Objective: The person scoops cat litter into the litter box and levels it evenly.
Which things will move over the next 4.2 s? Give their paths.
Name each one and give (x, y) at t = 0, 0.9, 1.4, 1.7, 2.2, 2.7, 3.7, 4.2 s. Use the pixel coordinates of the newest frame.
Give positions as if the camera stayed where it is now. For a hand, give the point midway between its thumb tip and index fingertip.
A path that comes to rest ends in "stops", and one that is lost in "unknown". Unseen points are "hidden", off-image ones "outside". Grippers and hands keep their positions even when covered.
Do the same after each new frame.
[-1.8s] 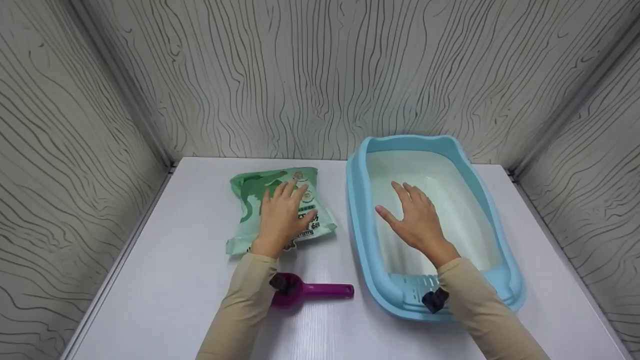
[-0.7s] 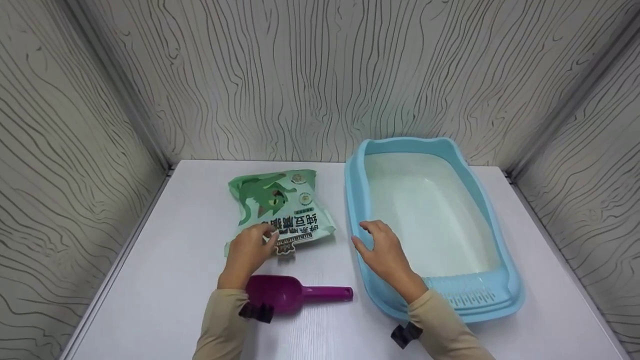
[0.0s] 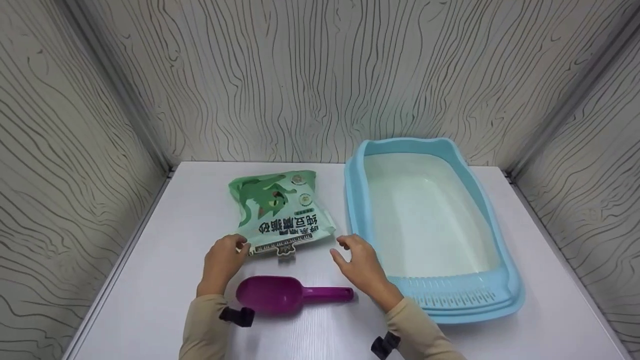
left hand: (255, 253) (237, 255) (234, 259) stops
right hand: (342, 256) (323, 269) (318, 270) (315, 269) (310, 263) (299, 263) stops

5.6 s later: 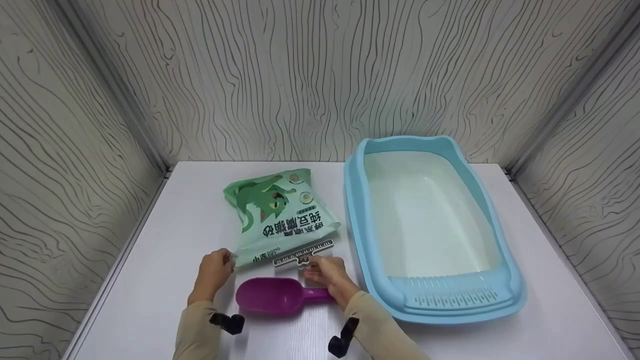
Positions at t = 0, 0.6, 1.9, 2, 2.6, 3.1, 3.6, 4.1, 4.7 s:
metal bag clip: (303, 254) (314, 253) (318, 267) stops
left hand: (240, 269) (240, 269) (240, 270) (240, 270) (240, 269) (241, 268) (251, 263) (261, 258) (274, 250)
right hand: (316, 268) (328, 267) (333, 277) (334, 279) (335, 280) (335, 276) (334, 275) (329, 272) (321, 269)

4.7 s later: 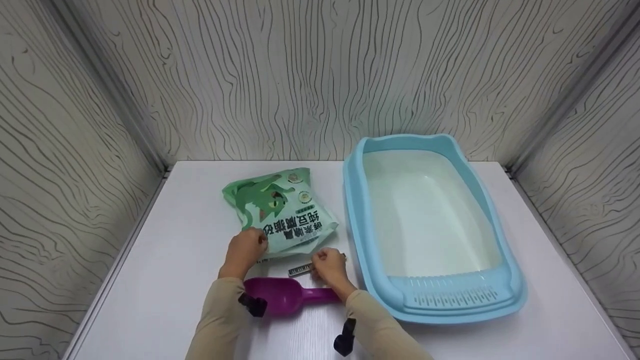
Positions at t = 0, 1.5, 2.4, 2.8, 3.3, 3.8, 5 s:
left hand: (274, 250) (287, 254) (284, 248) (283, 245) (284, 240) stops
right hand: (320, 268) (316, 267) (320, 270) (318, 272) (316, 272) (317, 271) (323, 283)

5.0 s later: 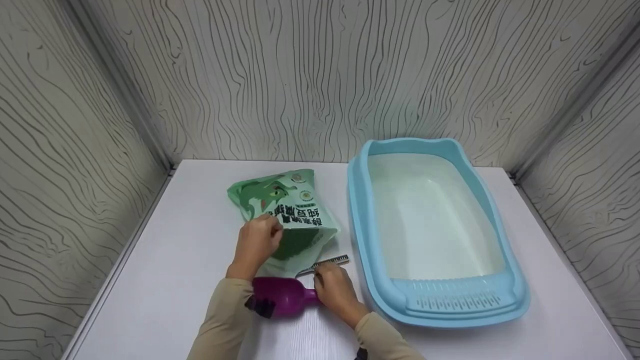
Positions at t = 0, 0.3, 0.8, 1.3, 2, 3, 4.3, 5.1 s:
purple plastic scoop: (294, 297) (294, 297) (294, 297) (295, 301) (292, 302) (301, 300) (313, 293) (319, 281)
right hand: (325, 283) (327, 289) (325, 301) (330, 307) (326, 308) (338, 312) (353, 316) (355, 310)

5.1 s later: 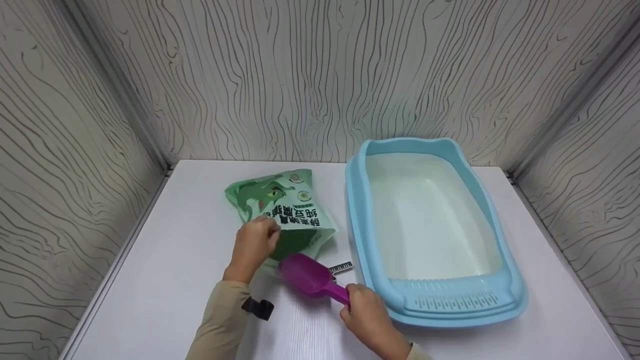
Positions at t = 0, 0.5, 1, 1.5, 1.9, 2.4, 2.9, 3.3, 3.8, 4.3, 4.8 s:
purple plastic scoop: (317, 281) (320, 276) (317, 274) (309, 268) (304, 264) (302, 262) stops
right hand: (354, 310) (348, 302) (343, 297) (330, 290) (325, 287) (323, 285) (319, 281) (323, 288) (324, 293) (323, 295) (324, 299)

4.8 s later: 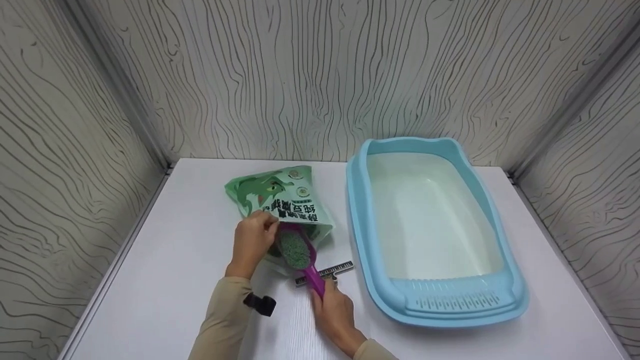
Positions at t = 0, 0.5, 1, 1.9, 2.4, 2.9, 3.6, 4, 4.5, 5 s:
purple plastic scoop: (302, 258) (303, 259) (305, 263) (322, 270) (330, 267) (341, 257) (369, 237) (379, 230) (398, 213) (406, 200)
right hand: (324, 298) (327, 299) (331, 303) (353, 313) (365, 309) (379, 300) (403, 280) (412, 273) (430, 256) (439, 241)

